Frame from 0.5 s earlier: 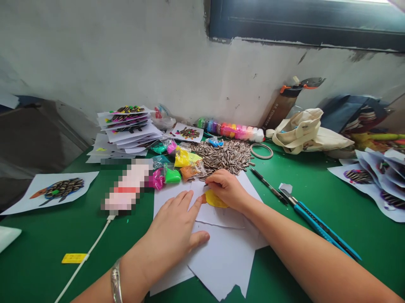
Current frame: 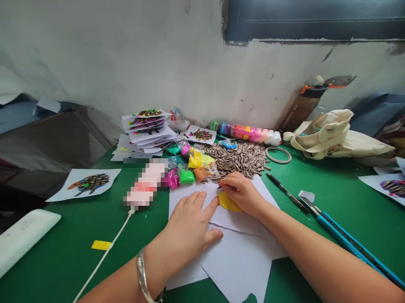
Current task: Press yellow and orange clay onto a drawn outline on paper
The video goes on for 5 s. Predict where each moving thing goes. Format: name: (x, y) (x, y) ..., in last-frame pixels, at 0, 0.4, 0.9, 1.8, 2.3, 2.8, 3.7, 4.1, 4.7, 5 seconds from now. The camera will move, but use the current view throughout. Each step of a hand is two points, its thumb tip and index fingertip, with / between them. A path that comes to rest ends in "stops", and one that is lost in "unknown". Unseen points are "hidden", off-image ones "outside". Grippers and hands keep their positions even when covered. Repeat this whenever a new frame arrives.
left hand: (219, 232)/(218, 199) (221, 236)/(220, 202) (218, 230)/(218, 203) (212, 205)/(209, 197) (214, 213)/(212, 208) (213, 209)/(211, 206) (204, 197)/(209, 192) (196, 188)/(199, 190) (197, 192)/(199, 203) (198, 192)/(200, 203)
right hand: (224, 184)/(218, 188) (228, 183)/(221, 185) (242, 170)/(238, 168) (261, 180)/(255, 183) (246, 183)/(237, 184) (247, 181)/(242, 185) (249, 180)/(241, 181) (245, 181)/(238, 179) (201, 143)/(202, 150) (199, 139)/(198, 143)

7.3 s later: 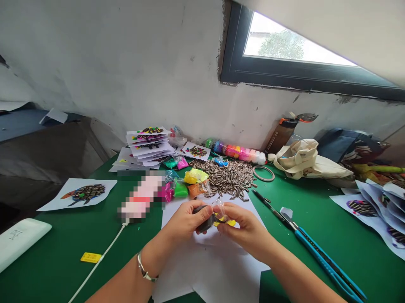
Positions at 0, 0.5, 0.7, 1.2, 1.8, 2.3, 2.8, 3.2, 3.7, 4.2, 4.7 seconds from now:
clear bag of black clay: (206, 218) (208, 220) (208, 221) (207, 217) (207, 215) (206, 216) (207, 217) (206, 216) (200, 204) (196, 197) (195, 195)
small piece of black clay: hidden hidden hidden hidden hidden hidden hidden (229, 216) (228, 213) (230, 204) (230, 205)
left hand: (217, 207)/(211, 219) (217, 209)/(215, 221) (218, 209)/(215, 221) (215, 205)/(211, 217) (216, 206)/(211, 218) (218, 206)/(213, 219) (220, 209)/(214, 219) (218, 208)/(211, 219) (210, 197)/(203, 208) (203, 190)/(199, 199) (202, 190)/(198, 198)
right hand: (217, 225)/(208, 216) (217, 225)/(212, 223) (218, 225)/(218, 228) (222, 222)/(217, 217) (225, 221)/(221, 218) (226, 220)/(221, 215) (227, 220)/(226, 222) (229, 219)/(231, 219) (231, 213)/(231, 207) (232, 206)/(230, 204) (233, 199)/(232, 204)

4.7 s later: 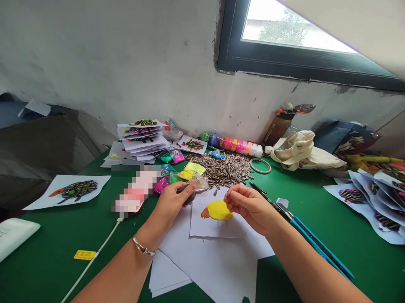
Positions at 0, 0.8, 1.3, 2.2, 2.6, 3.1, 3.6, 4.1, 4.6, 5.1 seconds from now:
small piece of black clay: (227, 198) (229, 198) (217, 204) (213, 210) stops
left hand: (198, 184)/(195, 191) (194, 185)/(191, 185) (212, 202)/(211, 197) unknown
right hand: (230, 192)/(229, 197) (233, 194)/(231, 196) (219, 203)/(220, 210) (219, 212)/(210, 213) (218, 213)/(211, 215) (217, 212)/(209, 212) (218, 210)/(211, 210) (217, 209)/(212, 212) (218, 211)/(212, 214) (219, 211)/(213, 215)

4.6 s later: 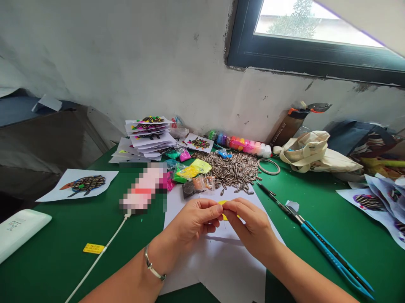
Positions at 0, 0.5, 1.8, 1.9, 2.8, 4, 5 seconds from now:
left hand: (225, 207)/(222, 216) (227, 208)/(222, 217) (227, 205)/(222, 213) (227, 205)/(222, 213) (227, 207)/(222, 214) (218, 197)/(213, 201) (217, 195)/(211, 198)
right hand: (227, 211)/(220, 214) (227, 211)/(222, 215) (226, 207)/(223, 213) (226, 208)/(222, 212) (225, 210)/(223, 216) (228, 205)/(231, 212) (224, 206)/(232, 214)

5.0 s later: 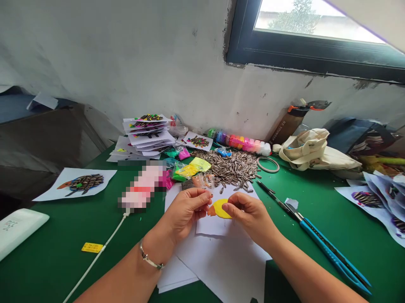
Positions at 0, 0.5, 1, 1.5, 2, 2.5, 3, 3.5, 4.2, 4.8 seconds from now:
right hand: (224, 204)/(231, 213) (225, 200)/(224, 212) (224, 204)/(223, 211) (224, 205)/(218, 214) (223, 205)/(217, 214) (213, 206)/(211, 212) (211, 208)/(209, 210) (215, 208)/(210, 212) (215, 210)/(210, 211) (215, 210)/(211, 214)

